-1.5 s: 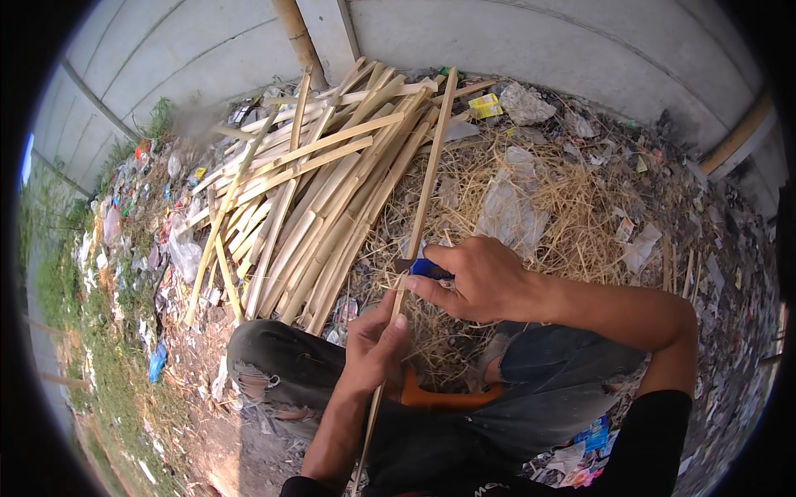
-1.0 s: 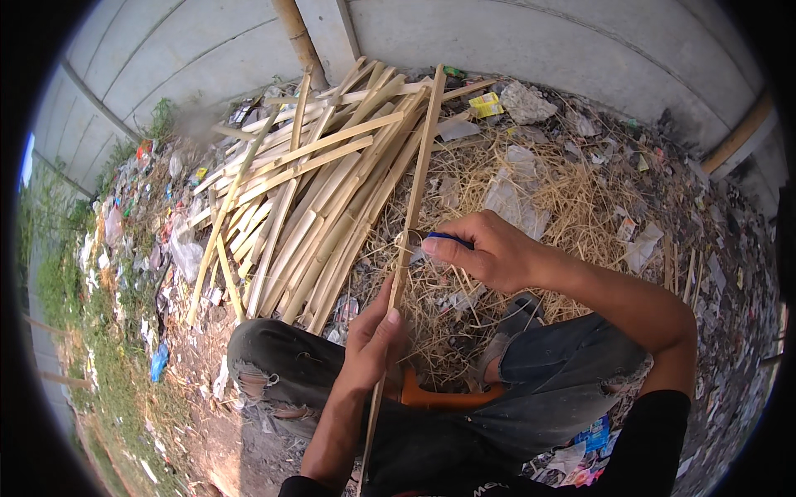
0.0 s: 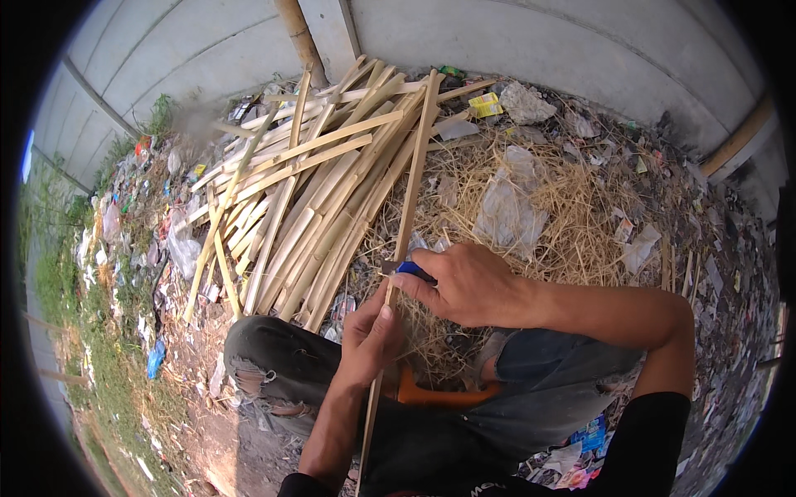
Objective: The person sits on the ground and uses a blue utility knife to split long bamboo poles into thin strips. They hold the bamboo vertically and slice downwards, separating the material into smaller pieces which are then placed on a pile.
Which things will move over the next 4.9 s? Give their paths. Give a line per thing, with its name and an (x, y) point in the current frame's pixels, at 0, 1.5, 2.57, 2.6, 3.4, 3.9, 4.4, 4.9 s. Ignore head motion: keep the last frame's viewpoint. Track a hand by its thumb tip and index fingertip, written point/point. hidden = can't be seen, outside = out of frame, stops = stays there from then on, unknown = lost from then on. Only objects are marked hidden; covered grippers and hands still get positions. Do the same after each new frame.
long bamboo strip: (398, 263) (413, 269) (391, 272) (390, 273) (402, 279) (389, 265) (395, 265) (401, 271)
blue utility knife: (410, 268) (449, 306) (399, 318) (398, 318) (435, 177) (400, 277) (402, 294) (417, 234)
left hand: (387, 307)/(399, 276) (396, 311)/(413, 286) (319, 290)/(396, 283) (319, 290)/(397, 286) (327, 298)/(407, 315) (320, 289)/(397, 306) (321, 295)/(409, 290) (332, 299)/(419, 301)
right hand: (399, 280)/(423, 274) (430, 342)/(482, 324) (396, 327)/(424, 309) (394, 330)/(424, 311) (398, 293)/(436, 273) (393, 296)/(433, 276) (398, 304)/(440, 288) (408, 245)/(454, 248)

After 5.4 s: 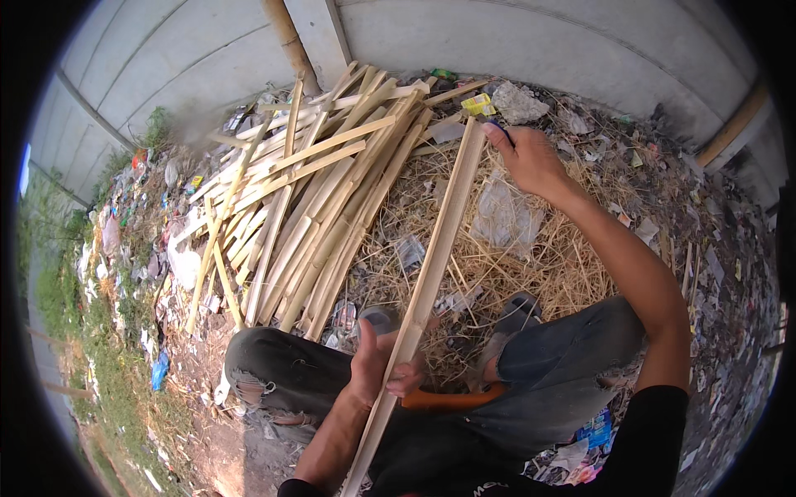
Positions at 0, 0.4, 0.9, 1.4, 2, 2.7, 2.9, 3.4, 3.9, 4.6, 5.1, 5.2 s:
long bamboo strip: (424, 296) (417, 283) (399, 281) (408, 293) (415, 289) (397, 285) (408, 290) (423, 295) (410, 289) (435, 297) stops
blue utility knife: (498, 125) (495, 138) (410, 294) (442, 196) (433, 208) (422, 221) (446, 215) (467, 182) (489, 147) (520, 132) (527, 127) (527, 127)
left hand: (352, 318)/(433, 323) (389, 320)/(416, 304) (378, 312)/(403, 316) (388, 318)/(411, 321) (392, 327)/(416, 320) (385, 318)/(396, 294) (397, 328)/(402, 301) (421, 349)/(413, 311) (406, 328)/(402, 297) (436, 350)/(423, 311) (439, 353)/(430, 317) (440, 353)/(431, 316)
right hand: (484, 129)/(511, 161) (487, 142)/(498, 165) (408, 303)/(437, 292) (433, 210)/(466, 220) (539, 110)/(548, 144) (416, 234)/(443, 235) (437, 228)/(467, 234) (550, 110)/(555, 143) (495, 150)/(499, 155) (506, 132)/(524, 154) (511, 125)/(528, 147) (510, 126)/(528, 148)

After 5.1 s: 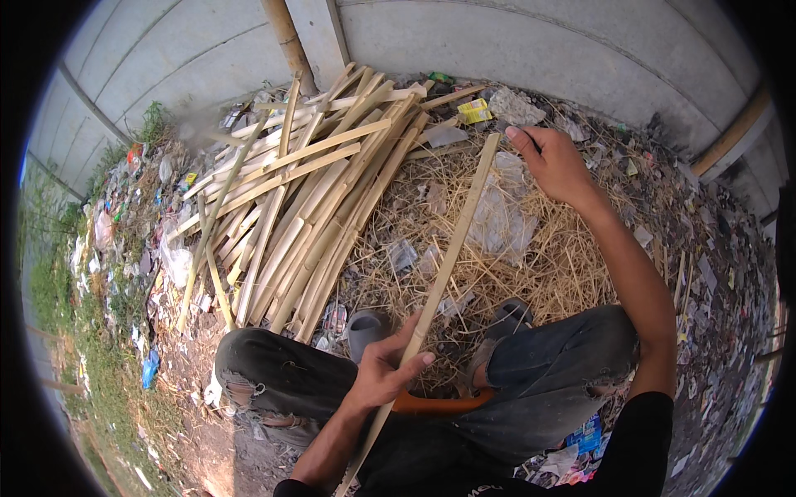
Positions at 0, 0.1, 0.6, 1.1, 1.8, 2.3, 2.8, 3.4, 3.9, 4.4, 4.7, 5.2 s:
long bamboo strip: (433, 301) (433, 300) (409, 289) (400, 287) (406, 289) (389, 280) (389, 282) (388, 281) (378, 278) (385, 284) stops
blue utility knife: (525, 134) (525, 134) (457, 193) (429, 224) (441, 201) (407, 237) (411, 269) (419, 218) (394, 274) (405, 286) (400, 293) (418, 214)
left hand: (430, 358)/(421, 322) (430, 358)/(422, 321) (417, 341)/(404, 305) (412, 336)/(398, 300) (411, 339)/(399, 305) (405, 330)/(394, 297) (400, 327)/(389, 291) (406, 332)/(389, 289) (393, 339)/(382, 287) (399, 334)/(386, 288) stops
right hand: (509, 132)/(525, 154) (507, 132)/(525, 155) (449, 195)/(476, 208) (423, 228)/(451, 239) (439, 203)/(463, 223) (408, 238)/(430, 251) (392, 281)/(426, 283) (412, 230)/(433, 235) (392, 282)/(414, 280) (386, 300)/(421, 302) (385, 312)/(420, 299) (410, 225)/(432, 226)

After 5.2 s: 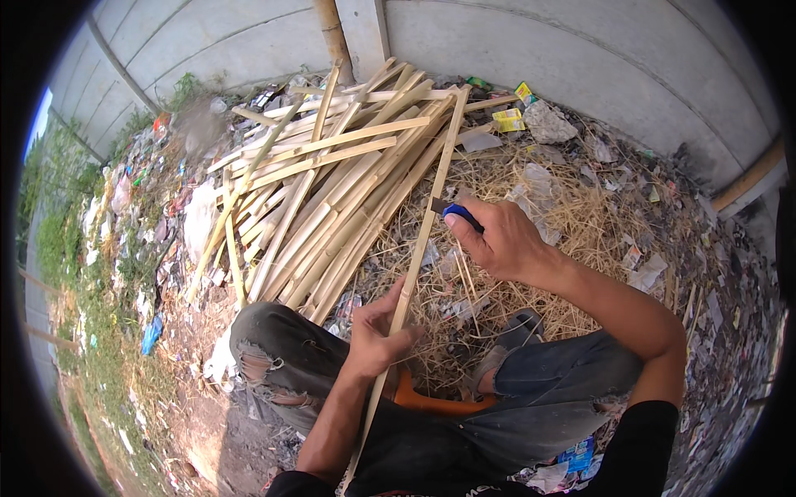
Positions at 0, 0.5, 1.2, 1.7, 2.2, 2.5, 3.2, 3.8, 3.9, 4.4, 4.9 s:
blue utility knife: (456, 212) (467, 188) (431, 246) (473, 179) (433, 252) (432, 261) (426, 269) (437, 268) (445, 226) (450, 208) (422, 277)
left hand: (420, 333)/(414, 286) (419, 335)/(416, 283) (416, 330)/(413, 285) (421, 339)/(420, 283) (413, 341)/(412, 283) (413, 340)/(416, 296) (410, 336)/(414, 291) (413, 334)/(416, 297) (414, 335)/(416, 302) (411, 341)/(419, 317) (409, 338)/(418, 310)
right hand: (449, 222)/(467, 226) (460, 197)/(476, 208) (429, 252)/(447, 253) (463, 190)/(476, 209) (425, 264)/(439, 268) (415, 270)/(448, 279) (422, 287)/(443, 270) (423, 287)/(449, 283) (438, 240)/(455, 241) (436, 223)/(453, 230) (407, 294)/(436, 283)

